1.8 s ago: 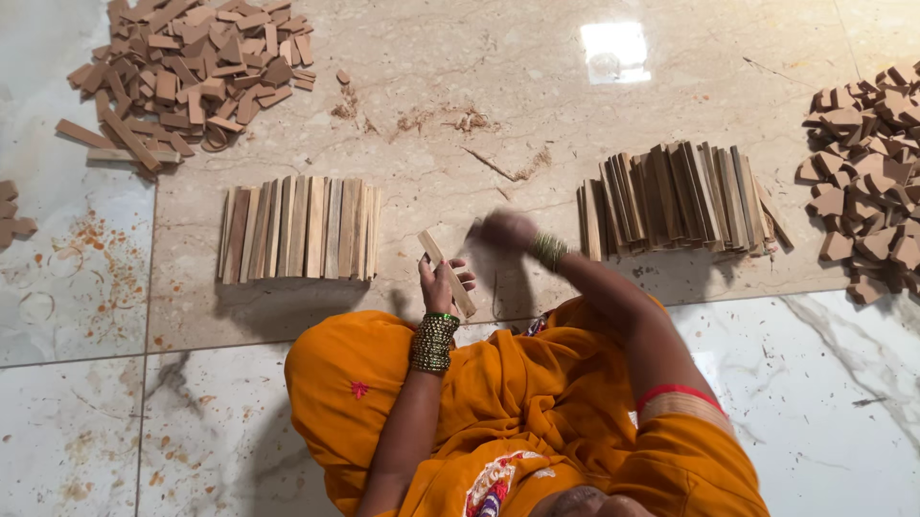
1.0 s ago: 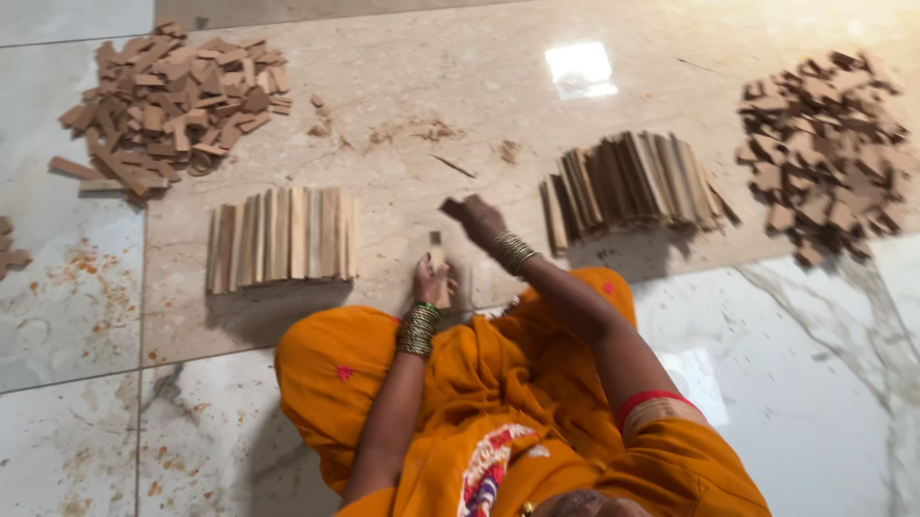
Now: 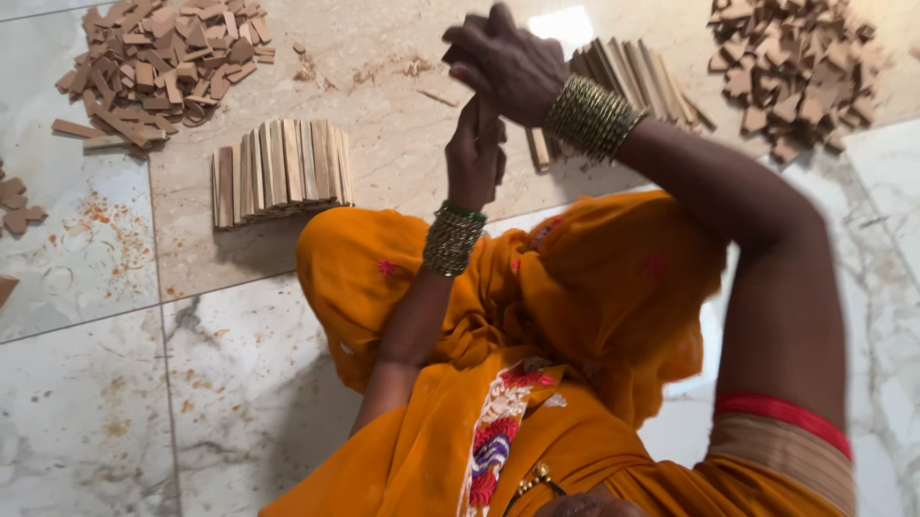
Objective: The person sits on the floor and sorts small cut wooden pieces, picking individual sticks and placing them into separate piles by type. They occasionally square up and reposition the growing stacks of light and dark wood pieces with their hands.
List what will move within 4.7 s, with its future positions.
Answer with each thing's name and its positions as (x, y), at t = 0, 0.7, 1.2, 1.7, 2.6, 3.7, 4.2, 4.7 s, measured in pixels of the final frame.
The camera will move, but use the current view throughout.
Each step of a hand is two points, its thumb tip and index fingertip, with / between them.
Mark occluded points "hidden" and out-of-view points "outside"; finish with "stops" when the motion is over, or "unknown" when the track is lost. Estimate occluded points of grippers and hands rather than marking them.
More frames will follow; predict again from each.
light wooden stick: (486, 122) (453, 151) (437, 144) (238, 177) (233, 186) hidden hidden hidden
light wooden stick: hidden hidden hidden hidden hidden hidden (479, 155) (469, 174)
small bunch of wooden sticks: hidden hidden hidden hidden hidden (510, 135) (478, 157) (476, 157)
small piece of sandpaper: hidden hidden hidden hidden (511, 119) (509, 155) (490, 147) (487, 153)
left hand: (496, 115)/(493, 88) (457, 155)/(448, 134) (438, 138)/(439, 126) (251, 159)/(251, 161) (250, 170)/(214, 168) (439, 180)/(422, 157) (466, 174)/(466, 166) (463, 188)/(449, 178)
right hand: (449, 80)/(451, 37) (430, 104)/(433, 122) (419, 94)/(408, 89) (459, 107)/(457, 110) (497, 135)/(515, 101) (510, 177)/(512, 131) (487, 168)/(482, 130) (481, 165)/(486, 136)

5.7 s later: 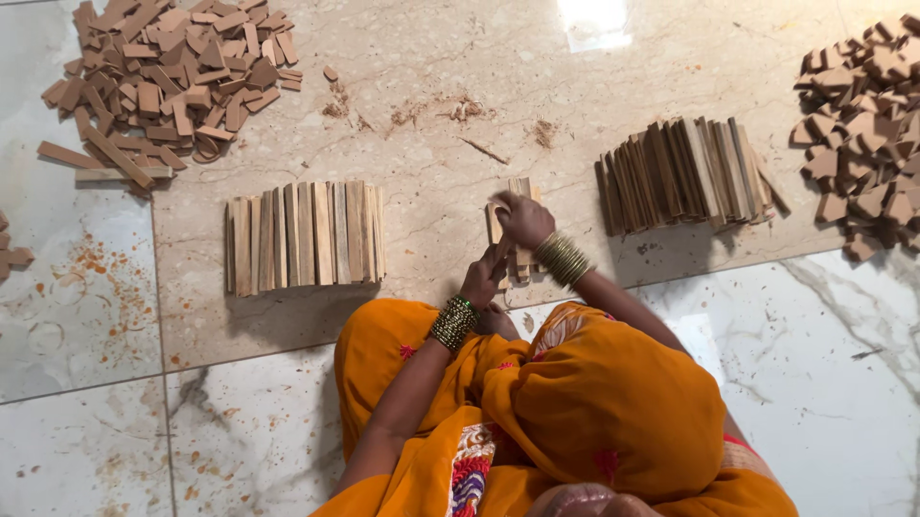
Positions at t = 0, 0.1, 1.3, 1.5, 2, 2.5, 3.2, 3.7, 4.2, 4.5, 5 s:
light wooden stick: (503, 251) (501, 261) (514, 247) (508, 254) (508, 246) (471, 226) (509, 261) (500, 257) (495, 244) (494, 241) (497, 252)
small piece of sandpaper: (499, 204) hidden hidden hidden hidden hidden hidden hidden hidden hidden (490, 226)
left hand: (506, 257)/(504, 243) (503, 257)/(497, 239) (517, 264)/(507, 242) (515, 261)/(505, 238) (511, 258)/(502, 248) (452, 212)/(462, 212) (516, 252)/(512, 244) (502, 257)/(500, 248) (502, 257)/(499, 245) (503, 258)/(499, 244) (499, 252)/(506, 277)
right hand: (488, 208)/(491, 197) (486, 221)/(492, 201) (497, 212)/(503, 224) (498, 207)/(506, 196) (517, 240)/(512, 231) (508, 249)/(501, 239) (487, 221)/(488, 207) (483, 239)/(479, 231) (487, 219)/(487, 217) (496, 221)/(492, 211) (482, 231)/(472, 226)

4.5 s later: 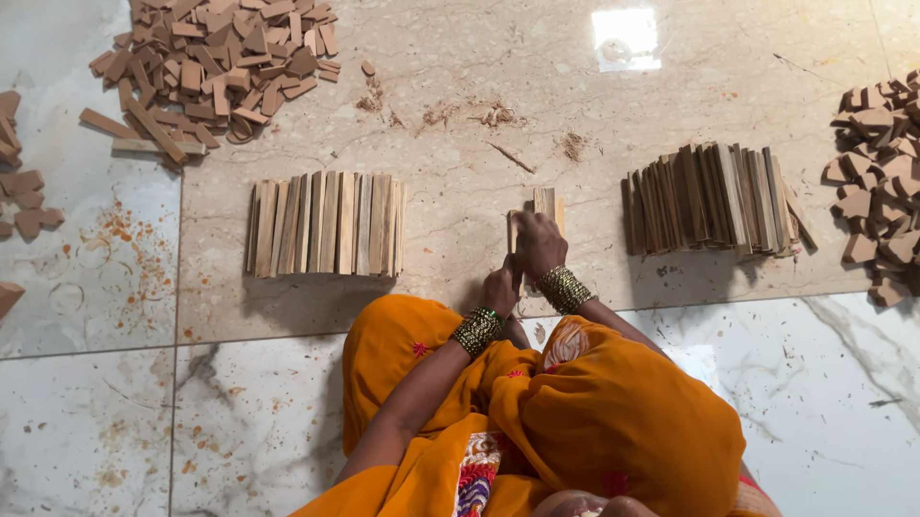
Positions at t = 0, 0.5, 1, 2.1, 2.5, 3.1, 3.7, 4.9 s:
light wooden stick: (512, 248) (514, 260) (523, 253) (265, 216) (267, 215) (265, 218) hidden hidden
small piece of sandpaper: hidden (511, 232) hidden (538, 228) (535, 229) (535, 230) (542, 224) hidden
left hand: (519, 266)/(516, 252) (516, 260)/(521, 286) (521, 253)/(519, 275) (284, 212)/(256, 195) (283, 197)/(262, 175) (261, 191)/(241, 203) (446, 195)/(448, 198) (522, 252)/(536, 243)
right hand: (517, 228)/(514, 219) (503, 237)/(493, 231) (515, 220)/(512, 231) (535, 232)/(531, 221) (531, 232)/(531, 224) (531, 232)/(530, 221) (532, 238)/(550, 212) (520, 190)/(517, 182)

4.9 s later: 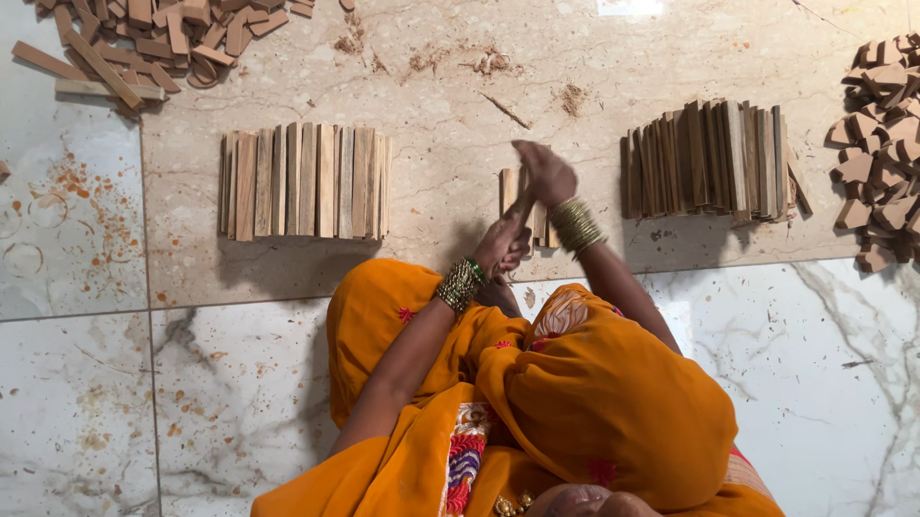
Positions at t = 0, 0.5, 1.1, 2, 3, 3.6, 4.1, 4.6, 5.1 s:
brown wooden stick: (520, 213) (517, 205) (511, 219) (518, 217) (464, 192) (490, 199) (489, 204) (493, 200) (487, 210)
small piece of sandpaper: hidden (512, 160) hidden hidden hidden (481, 176) (488, 187) stops
left hand: (514, 213)/(528, 204) (508, 216)/(518, 212) (519, 224)/(508, 203) (523, 231)/(513, 206) (443, 173)/(451, 167) (507, 202)/(500, 186) (507, 210)/(494, 178) (503, 196)/(497, 185) (501, 209)/(493, 184)
right hand: (514, 147)/(510, 138) (519, 131)/(504, 149) (505, 160)/(510, 160) (507, 167)/(519, 178) (506, 223)/(492, 193) (480, 170)/(481, 173) (483, 173)/(493, 185) (495, 174)/(495, 164) (526, 163)/(521, 131)

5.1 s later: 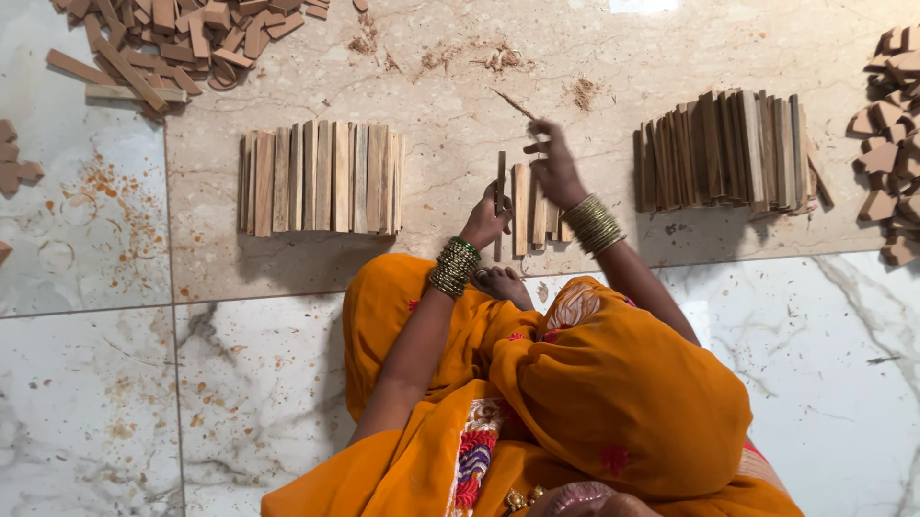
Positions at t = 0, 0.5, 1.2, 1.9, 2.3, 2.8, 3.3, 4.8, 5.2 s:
brown wooden stick: (499, 205) (489, 199) (488, 181) (507, 183) (513, 193) (499, 190) (500, 171) (272, 174) (266, 176)
small piece of sandpaper: (495, 185) (492, 187) (484, 183) (500, 167) (509, 158) (497, 159) hidden hidden hidden
left hand: (513, 204)/(505, 180) (475, 185)/(497, 194) (463, 181)/(497, 189) (511, 209)/(507, 181) (519, 210)/(514, 181) (512, 197)/(503, 174) (507, 193)/(507, 175) (281, 171)/(252, 145) (203, 196)/(191, 179)
right hand: (538, 158)/(533, 126) (505, 190)/(490, 164) (503, 181)/(491, 155) (509, 189)/(502, 154) (517, 178)/(511, 137) (506, 171)/(498, 134) (531, 175)/(513, 150) (540, 199)/(528, 193) (541, 199)/(527, 192)

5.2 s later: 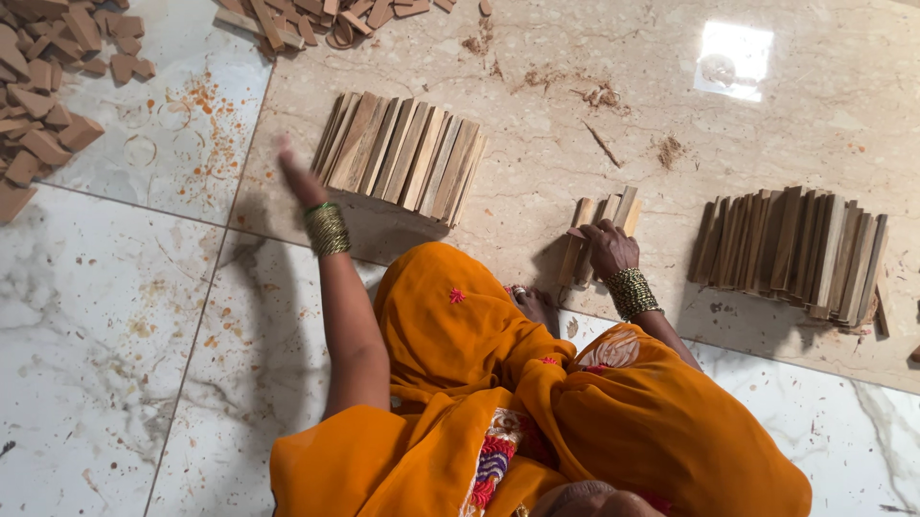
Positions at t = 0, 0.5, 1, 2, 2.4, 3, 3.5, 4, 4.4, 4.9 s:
thin wooden stick: hidden hidden hidden (590, 223) (571, 230) (568, 223) (549, 217) (572, 222) (573, 220) (578, 225)
small piece of sandpaper: hidden hidden hidden hidden (567, 221) hidden hidden (581, 190) (592, 187) (606, 197)
left hand: (289, 137)/(282, 120) (271, 173)/(268, 163) (283, 163)/(271, 159) (576, 238)/(572, 227) (577, 233)/(573, 233) (561, 245)/(570, 220) (558, 213)/(564, 211) (576, 226)/(577, 204) (574, 232)/(574, 206) (572, 232)/(575, 211)
right hand: (594, 239)/(582, 229) (592, 239)/(581, 229) (593, 239)/(581, 229) (607, 230)/(613, 228) (570, 241)/(589, 235) (568, 240)/(585, 219) (560, 232)/(570, 208) (591, 207)/(603, 167) (594, 204)/(609, 173) (613, 204)/(598, 174)

